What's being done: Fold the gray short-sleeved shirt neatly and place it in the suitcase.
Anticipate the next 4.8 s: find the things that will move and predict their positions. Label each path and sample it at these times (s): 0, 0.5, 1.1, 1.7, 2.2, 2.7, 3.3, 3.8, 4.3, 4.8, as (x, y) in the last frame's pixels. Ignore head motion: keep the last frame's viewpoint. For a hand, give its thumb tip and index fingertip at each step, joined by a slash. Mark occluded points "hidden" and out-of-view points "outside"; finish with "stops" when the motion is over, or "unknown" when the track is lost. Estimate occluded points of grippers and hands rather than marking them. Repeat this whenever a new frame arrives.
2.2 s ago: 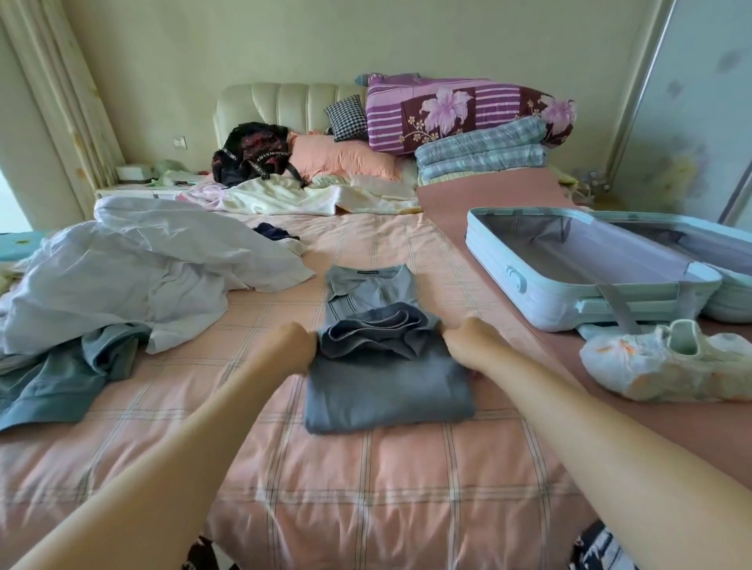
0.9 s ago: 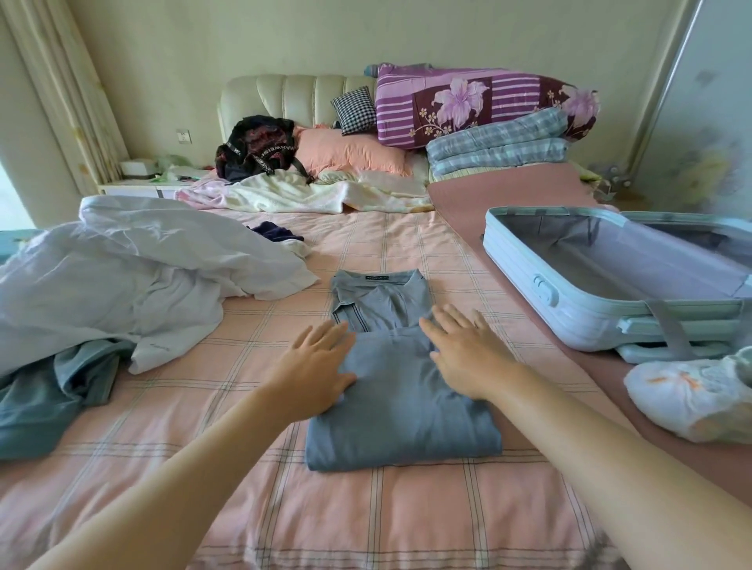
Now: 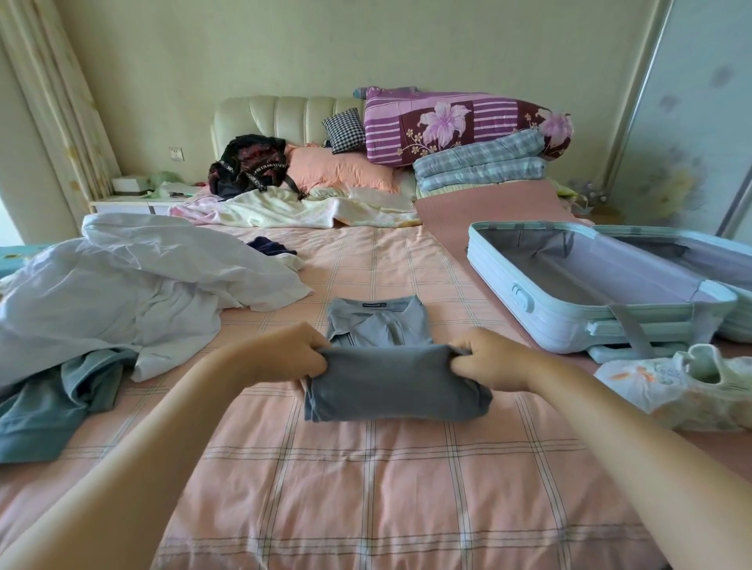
gray short-sleeved shirt: (388, 370) (395, 359) (377, 365) (384, 366) (376, 343) (383, 362) (387, 354) (396, 356) (400, 355) (408, 355)
left hand: (307, 368)/(318, 381) (366, 319)/(380, 299) (371, 361)/(353, 337) (349, 364)/(331, 369) (399, 360)/(394, 336) (351, 386)/(362, 346) (343, 340)/(335, 310) (395, 378)/(385, 321) (418, 374)/(409, 323) (427, 371)/(415, 324)
right hand: (462, 365)/(471, 365) (426, 319)/(419, 303) (394, 367)/(391, 328) (435, 358)/(452, 354) (403, 341)/(389, 334) (427, 380)/(408, 330) (424, 339)/(439, 319) (448, 339)/(452, 322) (435, 329)/(465, 347) (439, 358)/(452, 359)

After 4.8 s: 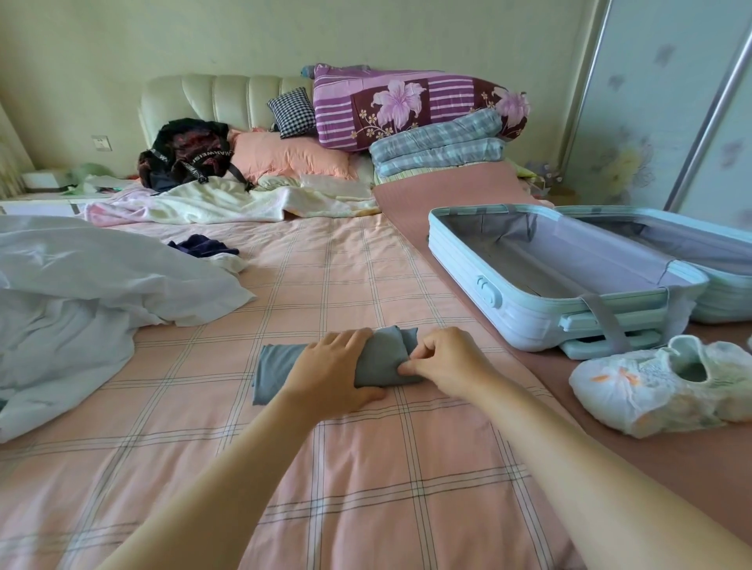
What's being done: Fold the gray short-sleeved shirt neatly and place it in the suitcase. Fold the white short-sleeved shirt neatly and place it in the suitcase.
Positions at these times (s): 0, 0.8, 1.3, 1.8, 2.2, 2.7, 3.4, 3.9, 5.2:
gray short-sleeved shirt: (369, 361) (338, 365) (317, 409) (317, 411) (427, 346) (460, 356) (485, 341) stops
white short-sleeved polo shirt: (82, 306) (82, 306) (82, 306) (82, 306) (82, 306) (82, 306) (82, 306) (82, 306) outside
left hand: (385, 389)/(370, 331) (295, 397)/(312, 346) (245, 380)/(269, 343) (267, 387)/(269, 358) (412, 349)/(415, 317) (483, 335)/(476, 318) (340, 313)/(340, 308) outside (86, 336)/(94, 331)
right hand: (399, 371)/(414, 372) (389, 382)/(356, 332) (307, 409)/(348, 411) (318, 395)/(310, 353) (449, 327)/(443, 293) (479, 351)/(475, 333) (364, 342)/(365, 332) (84, 352)/(89, 321) (123, 347)/(107, 331)

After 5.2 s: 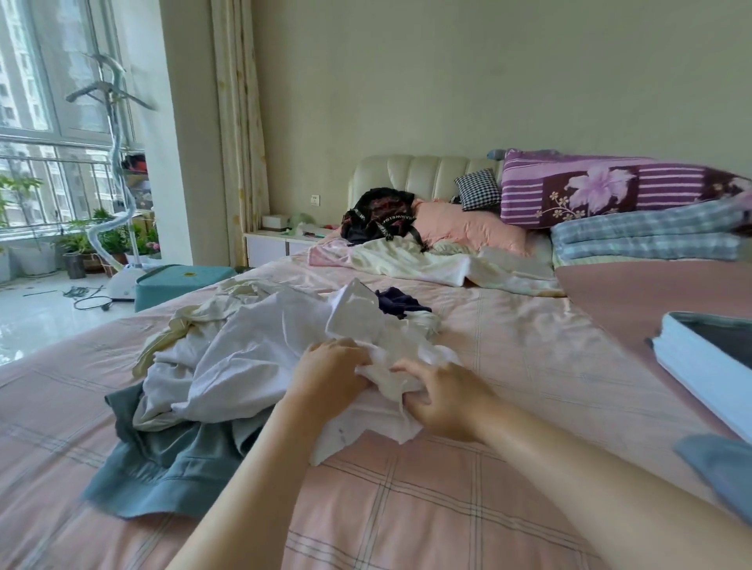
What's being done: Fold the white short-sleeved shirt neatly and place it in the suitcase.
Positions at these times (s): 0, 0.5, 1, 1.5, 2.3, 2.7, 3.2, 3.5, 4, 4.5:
white short-sleeved polo shirt: (323, 347) (476, 443) (481, 451) (542, 495) (552, 519) (569, 547) (621, 542) outside outside outside
left hand: (372, 371)/(372, 367) (421, 411)/(428, 393) (418, 400)/(414, 416) outside (500, 398)/(507, 391) (517, 462)/(523, 453) (529, 559)/(522, 569) outside (498, 441)/(523, 428) (409, 356)/(417, 347)
right hand: (405, 392)/(388, 371) (543, 440)/(521, 417) (559, 427)/(549, 430) (620, 491)/(571, 420) (710, 453)/(688, 397) (640, 515)/(598, 509) outside/(620, 564) outside (625, 488)/(582, 411) (615, 462)/(576, 415)

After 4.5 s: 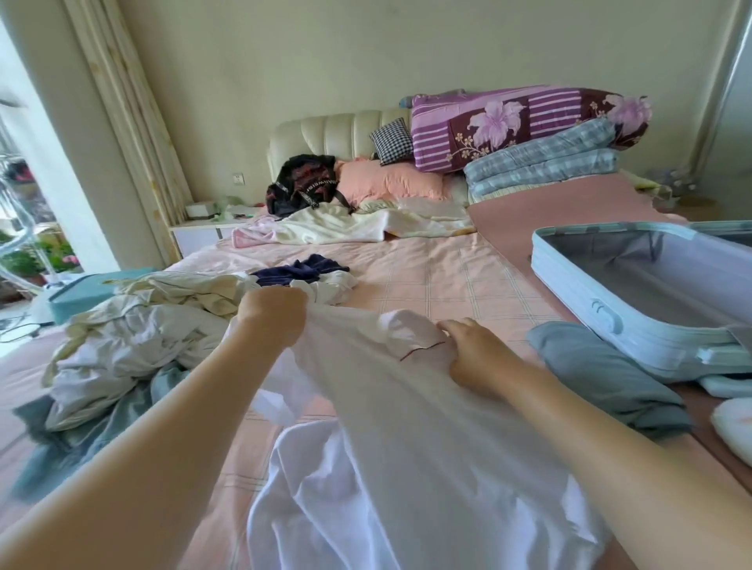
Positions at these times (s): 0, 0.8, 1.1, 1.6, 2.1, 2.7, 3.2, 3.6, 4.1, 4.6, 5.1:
white short-sleeved polo shirt: (417, 452) (420, 439) (421, 380) (402, 403) (376, 413) (410, 409) (424, 409) (398, 439) (384, 444) (387, 410) (395, 353)
left hand: (285, 313)/(297, 304) (364, 347)/(353, 349) (376, 269)/(362, 272) (313, 347)/(312, 338) (281, 314)/(282, 301) (471, 359)/(467, 335) (466, 362)/(453, 329) (383, 367)/(391, 361) (301, 521)/(330, 456) (317, 361)/(323, 363) (360, 355)/(334, 292)
right hand: (458, 360)/(435, 331) (470, 358)/(486, 350) (466, 268)/(478, 259) (356, 346)/(359, 335) (384, 355)/(375, 331) (499, 335)/(498, 333) (541, 321)/(519, 288) (402, 397)/(402, 398) (390, 496)/(393, 472) (413, 406)/(428, 385) (479, 319)/(489, 326)

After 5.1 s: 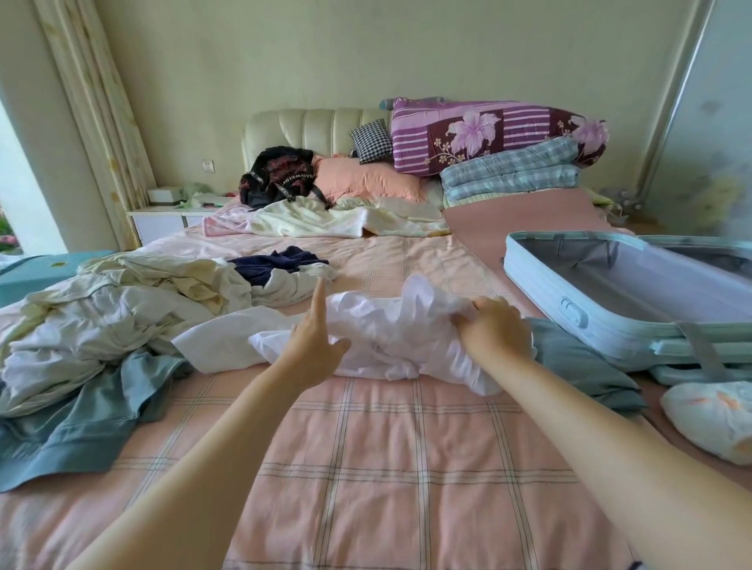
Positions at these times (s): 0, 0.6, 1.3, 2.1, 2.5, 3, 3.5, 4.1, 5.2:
white short-sleeved polo shirt: (382, 341) (381, 344) (365, 391) (361, 387) (374, 385) (399, 450) (393, 412) (391, 378) (374, 366)
left hand: (347, 342)/(323, 279) (332, 302)/(353, 291) (349, 397)/(351, 393) (379, 365)/(370, 344) (378, 362)/(366, 314) (421, 457)/(422, 467) (379, 321)/(398, 315) (363, 300)/(351, 295) (465, 303)/(458, 285)
right hand: (464, 310)/(472, 317) (449, 351)/(439, 342) (429, 362)/(393, 342) (432, 354)/(432, 337) (440, 329)/(433, 333) (479, 411)/(465, 425) (469, 321)/(452, 321) (429, 296)/(434, 299) (516, 276)/(515, 275)

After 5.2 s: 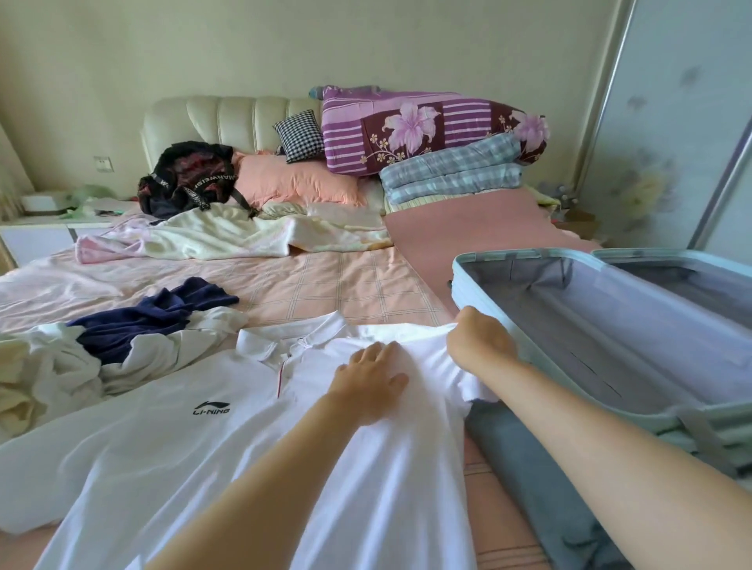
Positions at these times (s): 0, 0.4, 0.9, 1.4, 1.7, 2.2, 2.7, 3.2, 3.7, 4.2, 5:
white short-sleeved polo shirt: (282, 482) (289, 467) (294, 502) (282, 502) (271, 511) (270, 557) outside outside outside outside (265, 536)
left hand: (404, 373)/(396, 343) (414, 403)/(417, 376) (219, 385)/(230, 357) (94, 389)/(88, 389) (32, 384)/(50, 344) outside/(173, 569) outside outside outside outside (462, 424)/(463, 419)
right hand: (467, 331)/(465, 326) (433, 372)/(415, 357) (285, 375)/(267, 368) (175, 385)/(177, 384) (168, 406)/(179, 348) (182, 525)/(188, 541) outside outside outside outside (467, 410)/(476, 356)

